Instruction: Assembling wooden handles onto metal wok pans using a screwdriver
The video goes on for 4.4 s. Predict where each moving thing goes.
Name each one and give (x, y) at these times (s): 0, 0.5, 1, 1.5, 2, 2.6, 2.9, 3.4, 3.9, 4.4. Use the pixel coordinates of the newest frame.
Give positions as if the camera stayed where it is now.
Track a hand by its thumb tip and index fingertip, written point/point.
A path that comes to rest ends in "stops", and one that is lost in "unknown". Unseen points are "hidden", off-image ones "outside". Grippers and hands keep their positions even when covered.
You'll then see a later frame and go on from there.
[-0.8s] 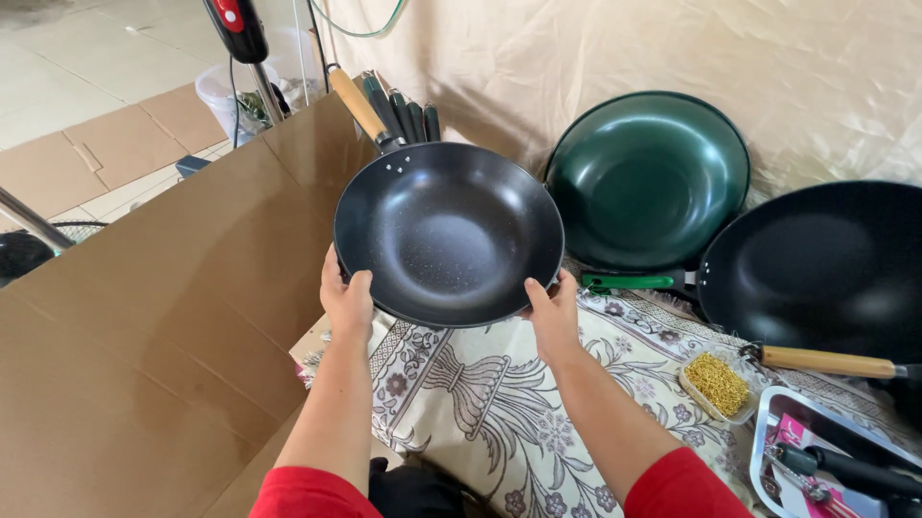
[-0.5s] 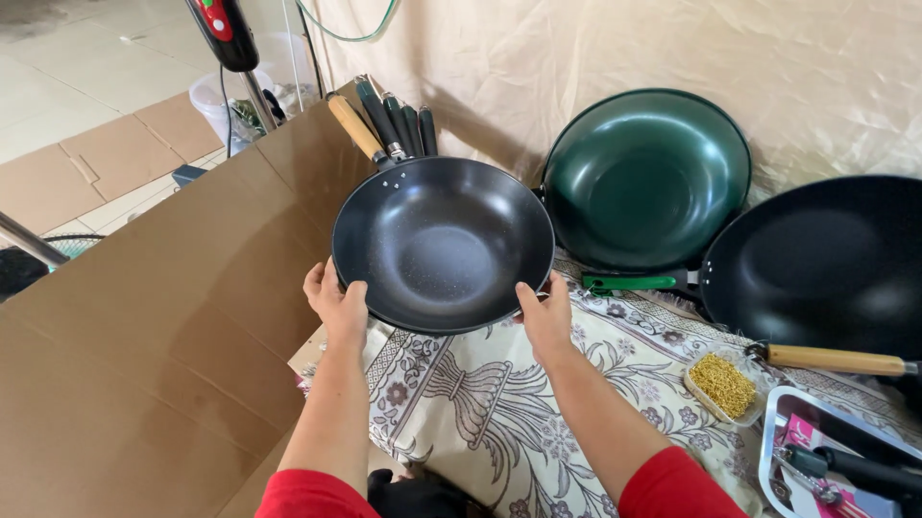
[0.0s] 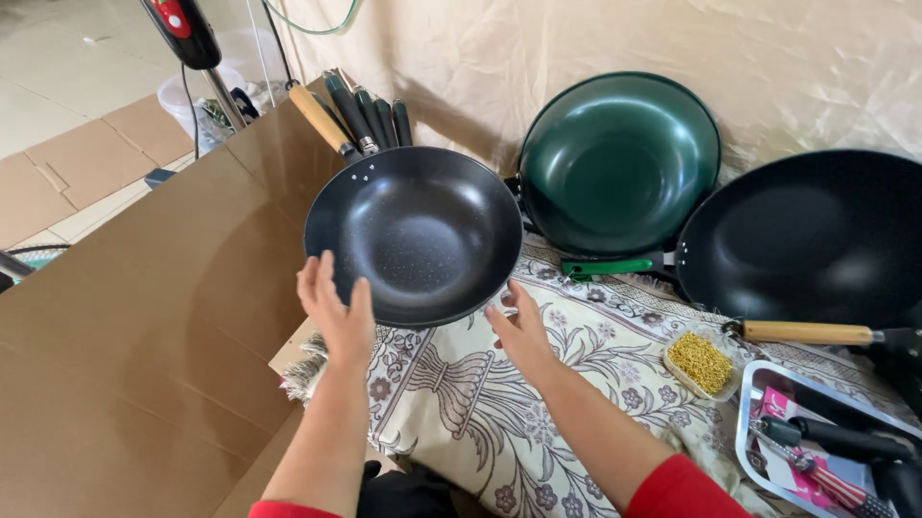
speckled black wok without handle: hidden outside outside outside outside outside outside (862, 473) (636, 408) (603, 413)
left hand: (361, 281)/(330, 252) outside outside outside outside outside outside (606, 445)/(608, 395) (505, 382)/(482, 348) (473, 396)/(465, 352)
right hand: (487, 308)/(511, 281) outside outside outside outside outside outside outside (716, 475)/(737, 463) (676, 489)/(697, 476)

